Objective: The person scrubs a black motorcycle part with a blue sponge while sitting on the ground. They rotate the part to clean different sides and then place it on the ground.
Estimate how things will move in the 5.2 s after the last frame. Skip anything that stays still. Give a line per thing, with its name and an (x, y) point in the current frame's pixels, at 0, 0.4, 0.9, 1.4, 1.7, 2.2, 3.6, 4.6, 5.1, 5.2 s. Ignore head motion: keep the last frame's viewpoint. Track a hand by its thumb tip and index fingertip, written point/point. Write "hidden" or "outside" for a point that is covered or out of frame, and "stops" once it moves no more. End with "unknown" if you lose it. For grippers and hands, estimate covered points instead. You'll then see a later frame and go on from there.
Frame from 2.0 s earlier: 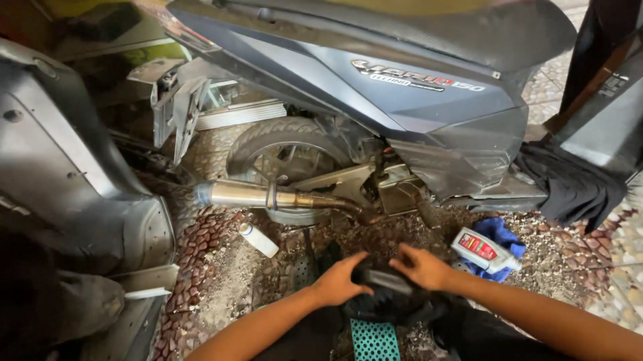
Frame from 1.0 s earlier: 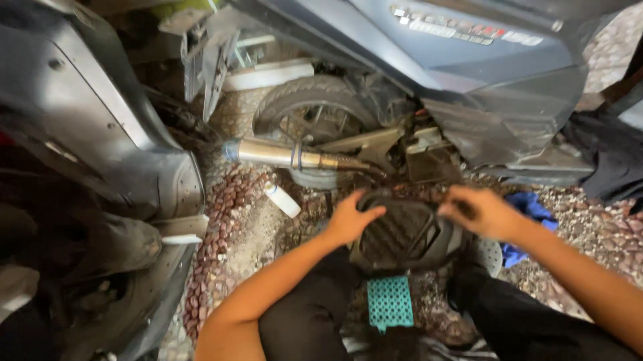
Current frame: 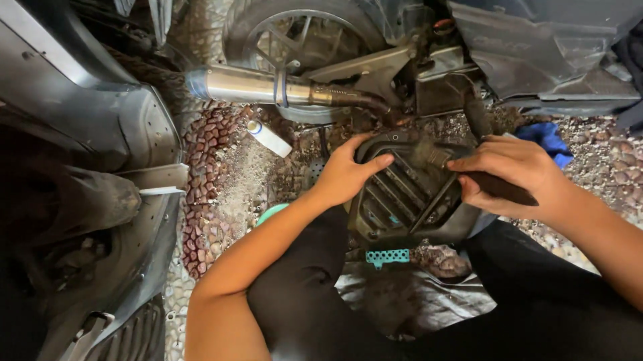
black vented plastic motorcycle cover: (412, 191) (420, 186) (431, 180) (447, 187) (449, 185) (448, 191) (445, 203) (443, 204) (441, 164) (436, 151)
dark-handled paintbrush: (474, 175) (455, 193) (490, 137) (479, 142) (483, 136) (478, 142) (464, 151) (466, 154) (512, 123) (511, 126)
left hand: (389, 158)/(377, 138) (383, 152)/(377, 137) (381, 162)/(372, 123) (400, 179)/(390, 121) (417, 199)/(402, 120) (406, 183)/(403, 125) (404, 185)/(406, 144) (404, 205)/(411, 158) (398, 172)/(393, 127) (388, 173)/(388, 121)
right hand: (462, 181)/(455, 168) (449, 213)/(430, 192) (468, 158)/(474, 140) (447, 157)/(459, 162) (452, 144)/(461, 151) (443, 150)/(451, 158) (437, 160)/(444, 168) (440, 162)/(448, 165) (488, 125)/(500, 136) (482, 133)/(505, 139)

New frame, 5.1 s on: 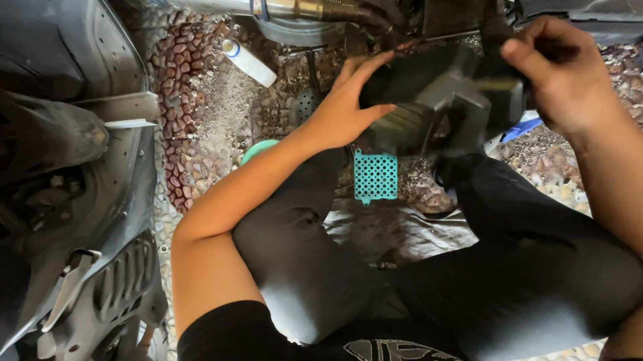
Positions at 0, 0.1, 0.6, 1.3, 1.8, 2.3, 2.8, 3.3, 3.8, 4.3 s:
black vented plastic motorcycle cover: (444, 100) (441, 83) (420, 59) (417, 67) (434, 72) (449, 91) (439, 91) (411, 72) (448, 68) (438, 65)
dark-handled paintbrush: (537, 45) (538, 49) (547, 57) (566, 52) (560, 48) (602, 22) (584, 33) (580, 39) (592, 37) (586, 39)
left hand: (393, 110)/(390, 52) (382, 112)/(384, 43) (363, 97)/(362, 77) (372, 102)/(363, 66) (376, 98)/(344, 33) (377, 86)/(352, 29) (357, 65)/(362, 72) (360, 85)/(379, 116) (364, 106)/(386, 132) (360, 96)/(388, 125)
right hand: (507, 49)/(519, 64) (500, 60)/(527, 67) (474, 112)/(528, 102) (496, 93)/(538, 96) (515, 57)/(549, 56) (563, 19)/(547, 10) (553, 49)/(562, 51) (523, 66)/(568, 45) (552, 49)/(579, 13) (546, 41)/(560, 25)

